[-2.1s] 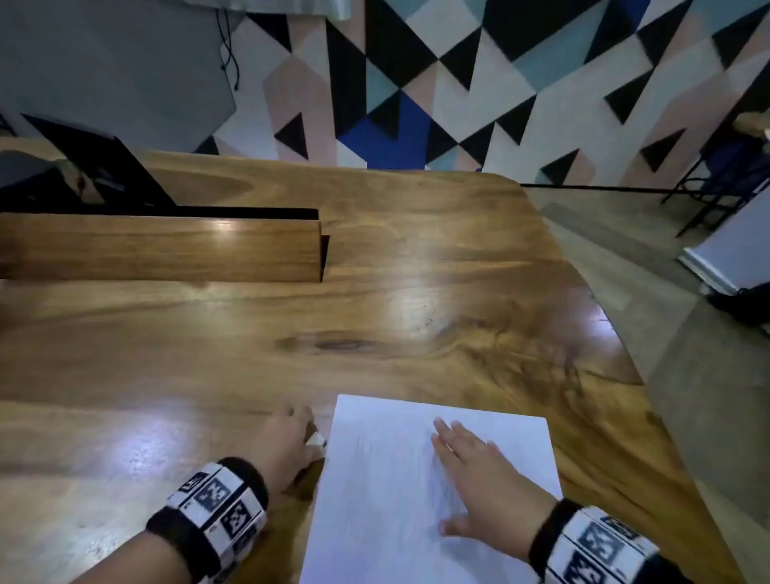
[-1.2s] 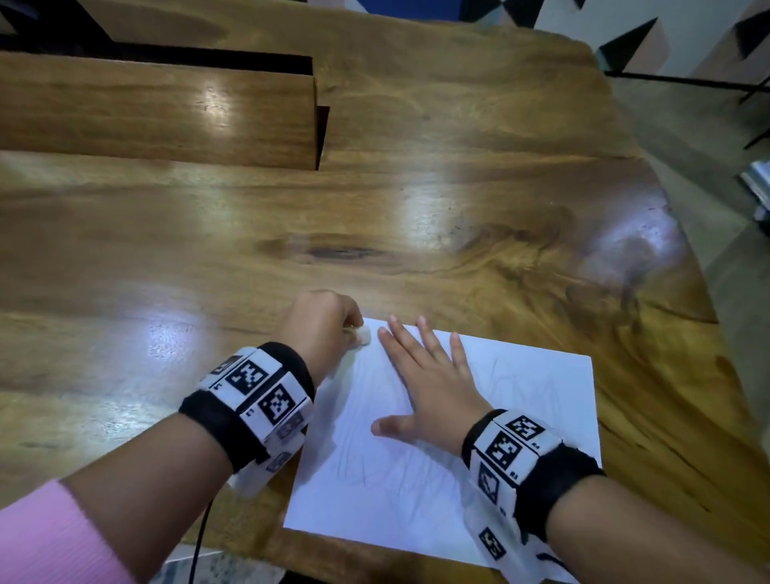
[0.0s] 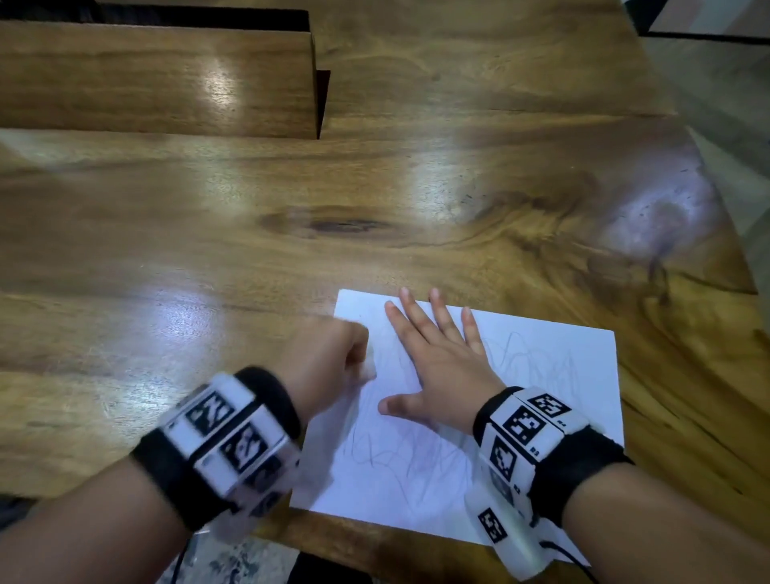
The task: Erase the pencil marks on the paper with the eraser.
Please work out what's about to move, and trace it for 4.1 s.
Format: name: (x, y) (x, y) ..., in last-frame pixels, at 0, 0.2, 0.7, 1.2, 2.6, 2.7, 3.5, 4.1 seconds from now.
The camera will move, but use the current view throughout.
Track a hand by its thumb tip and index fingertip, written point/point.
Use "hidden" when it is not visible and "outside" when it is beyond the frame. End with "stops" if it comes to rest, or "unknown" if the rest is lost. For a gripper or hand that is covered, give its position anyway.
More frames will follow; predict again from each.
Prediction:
small white eraser: (366, 371) (371, 325) (369, 348) (367, 410) (370, 332) (364, 390) (382, 361) (395, 310)
left hand: (377, 362)/(356, 364) (379, 322)/(366, 312) (375, 339)/(360, 342) (373, 408)/(357, 409) (376, 326)/(366, 324) (373, 381)/(351, 385) (387, 355)/(377, 356) (397, 304)/(388, 303)
right hand: (372, 401)/(387, 294) (371, 402)/(388, 294) (373, 403)/(390, 294) (372, 405)/(391, 296) (374, 404)/(389, 297) (375, 404)/(390, 297) (393, 405)/(399, 298) (393, 405)/(399, 300)

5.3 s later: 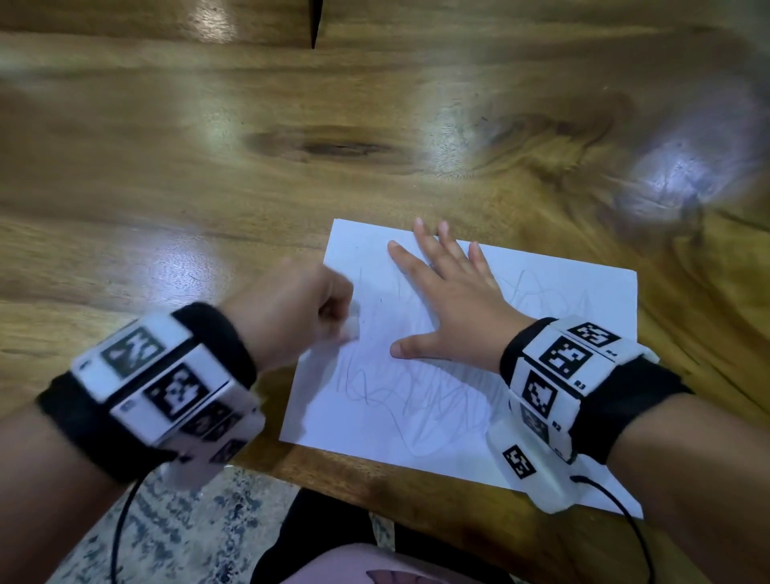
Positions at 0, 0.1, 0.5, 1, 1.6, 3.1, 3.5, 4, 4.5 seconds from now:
small white eraser: (349, 328) (352, 322) (358, 329) (380, 272) (377, 331) (403, 292) (408, 303) (418, 272) (412, 338)
left hand: (356, 326)/(336, 327) (362, 315)/(342, 314) (371, 324)/(347, 322) (387, 262)/(377, 267) (385, 328)/(360, 326) (408, 285)/(396, 283) (416, 298)/(405, 296) (413, 260)/(409, 266) (410, 334)/(401, 336)
right hand: (384, 350)/(386, 237) (384, 349)/(386, 235) (383, 348)/(385, 235) (384, 348)/(386, 233) (391, 349)/(394, 234) (417, 353)/(418, 238) (416, 353)/(422, 236) (416, 353)/(426, 235) (416, 354)/(432, 233)

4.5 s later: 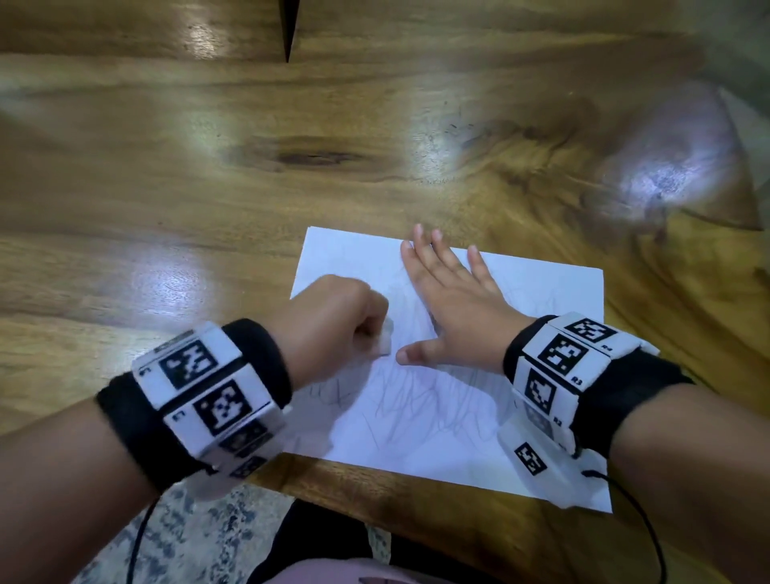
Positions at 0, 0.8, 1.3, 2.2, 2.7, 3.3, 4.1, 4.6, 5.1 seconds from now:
small white eraser: (383, 341) (395, 293) (394, 332) (373, 345) (410, 303) (411, 268) (426, 280) (431, 311) (430, 262)
left hand: (381, 337)/(371, 339) (398, 286)/(392, 286) (385, 323)/(375, 332) (370, 343)/(358, 343) (407, 299)/(402, 300) (410, 264)/(400, 263) (432, 276)/(423, 275) (425, 303)/(415, 303) (431, 259)/(423, 255)
right hand: (389, 357)/(402, 238) (388, 356)/(403, 236) (389, 356)/(404, 236) (407, 356)/(419, 239) (421, 361)/(431, 245) (420, 362)/(432, 244) (422, 362)/(434, 244) (421, 361)/(434, 242) (451, 372)/(448, 255)

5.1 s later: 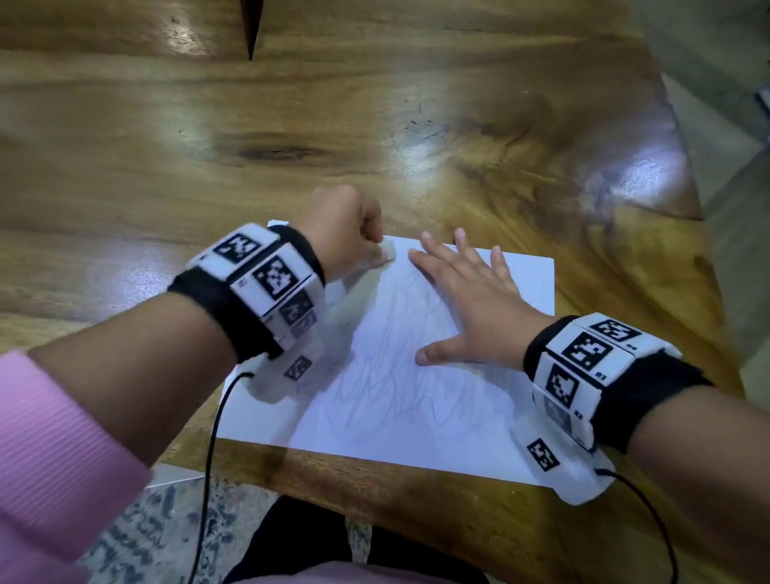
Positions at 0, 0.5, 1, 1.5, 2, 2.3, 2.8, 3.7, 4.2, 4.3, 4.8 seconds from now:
small white eraser: (386, 253) (393, 274) (398, 288) (394, 285) (371, 328) (365, 335) (372, 335) (417, 282) (426, 260) (420, 307) (421, 306)
left hand: (388, 251)/(380, 246) (395, 273)/(383, 275) (399, 284)/(389, 282) (396, 282)/(380, 283) (377, 326)/(355, 322) (368, 333)/(348, 332) (365, 334)/(358, 335) (416, 276)/(409, 274) (424, 257)/(422, 257) (416, 303)/(407, 305) (421, 298)/(413, 300)
right hand: (408, 360)/(405, 246) (404, 358)/(406, 245) (404, 359)/(406, 243) (404, 359)/(405, 244) (405, 358)/(406, 244) (404, 358)/(406, 242) (425, 359)/(426, 243) (428, 359)/(430, 243) stops

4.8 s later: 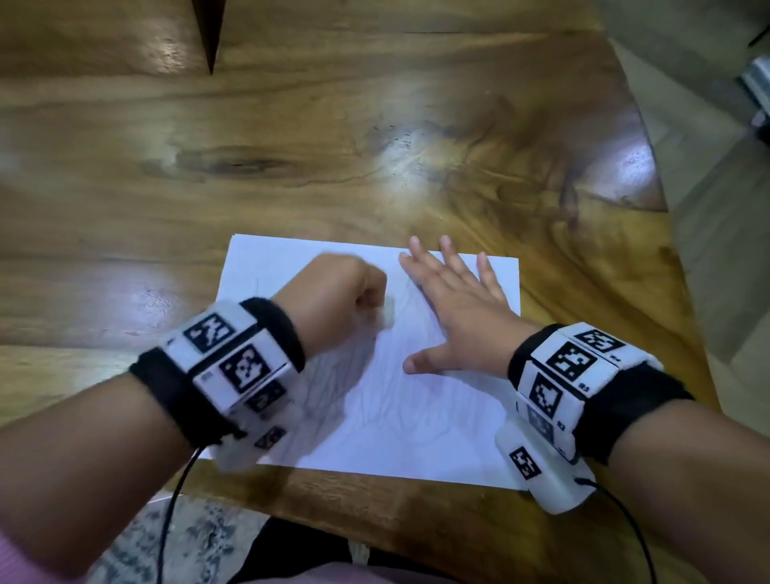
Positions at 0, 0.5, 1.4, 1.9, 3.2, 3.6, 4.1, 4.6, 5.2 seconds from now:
small white eraser: (384, 314) (394, 266) (380, 355) (384, 313) (368, 380) (369, 380) (375, 327) (374, 344) (385, 343)
left hand: (385, 306)/(374, 309) (397, 263)/(389, 267) (376, 347)/(367, 349) (387, 306)/(374, 307) (371, 381)/(349, 386) (365, 372)/(355, 380) (380, 321)/(368, 322) (379, 332)/(367, 330) (389, 337)/(375, 338)
right hand: (396, 368)/(397, 248) (395, 368)/(398, 249) (395, 368)/(398, 249) (396, 369)/(397, 250) (396, 369)/(397, 251) (395, 369)/(398, 250) (395, 367)/(398, 251) (396, 368)/(397, 252) (383, 438)/(390, 280)

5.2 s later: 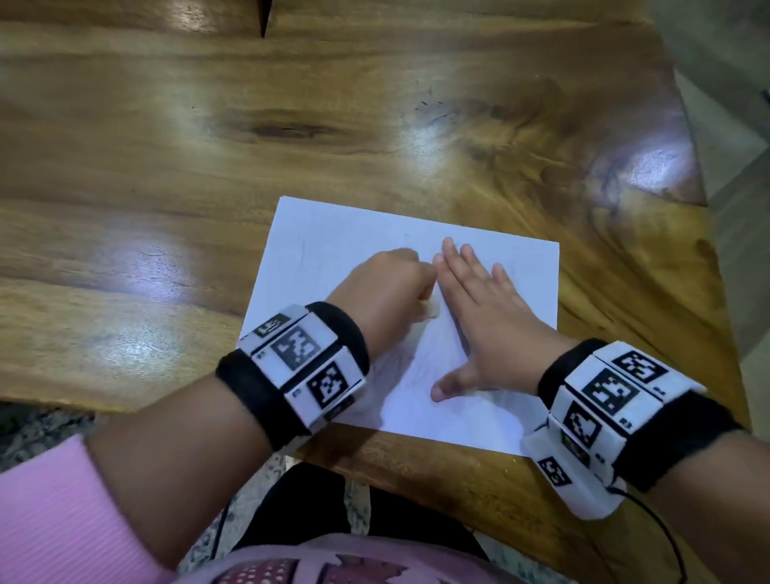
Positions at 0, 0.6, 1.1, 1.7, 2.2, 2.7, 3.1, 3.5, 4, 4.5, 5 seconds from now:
small white eraser: (428, 309) (407, 387) (410, 364) (404, 350) (347, 333) (352, 329) (377, 299) (448, 266) (422, 325) (409, 361) (414, 346)
white paper sheet with pencil scribbles: (409, 323) (409, 323) (409, 323) (409, 323) (406, 321) (408, 319) (429, 297) stops
left hand: (433, 303)/(419, 303) (400, 387)/(388, 396) (405, 362)/(399, 366) (412, 346)/(396, 342) (356, 329)/(353, 321) (352, 326)/(353, 318) (377, 294)/(375, 287) (452, 255)/(439, 249) (425, 313)/(415, 311) (409, 366)/(386, 374) (401, 333)/(399, 340)
right hand: (421, 399)/(435, 250) (419, 396)/(438, 250) (419, 398)/(435, 250) (425, 385)/(433, 248) (464, 308)/(508, 213) (479, 273)/(515, 257) (468, 295)/(497, 175) (426, 365)/(457, 225) (427, 372)/(462, 226) stops

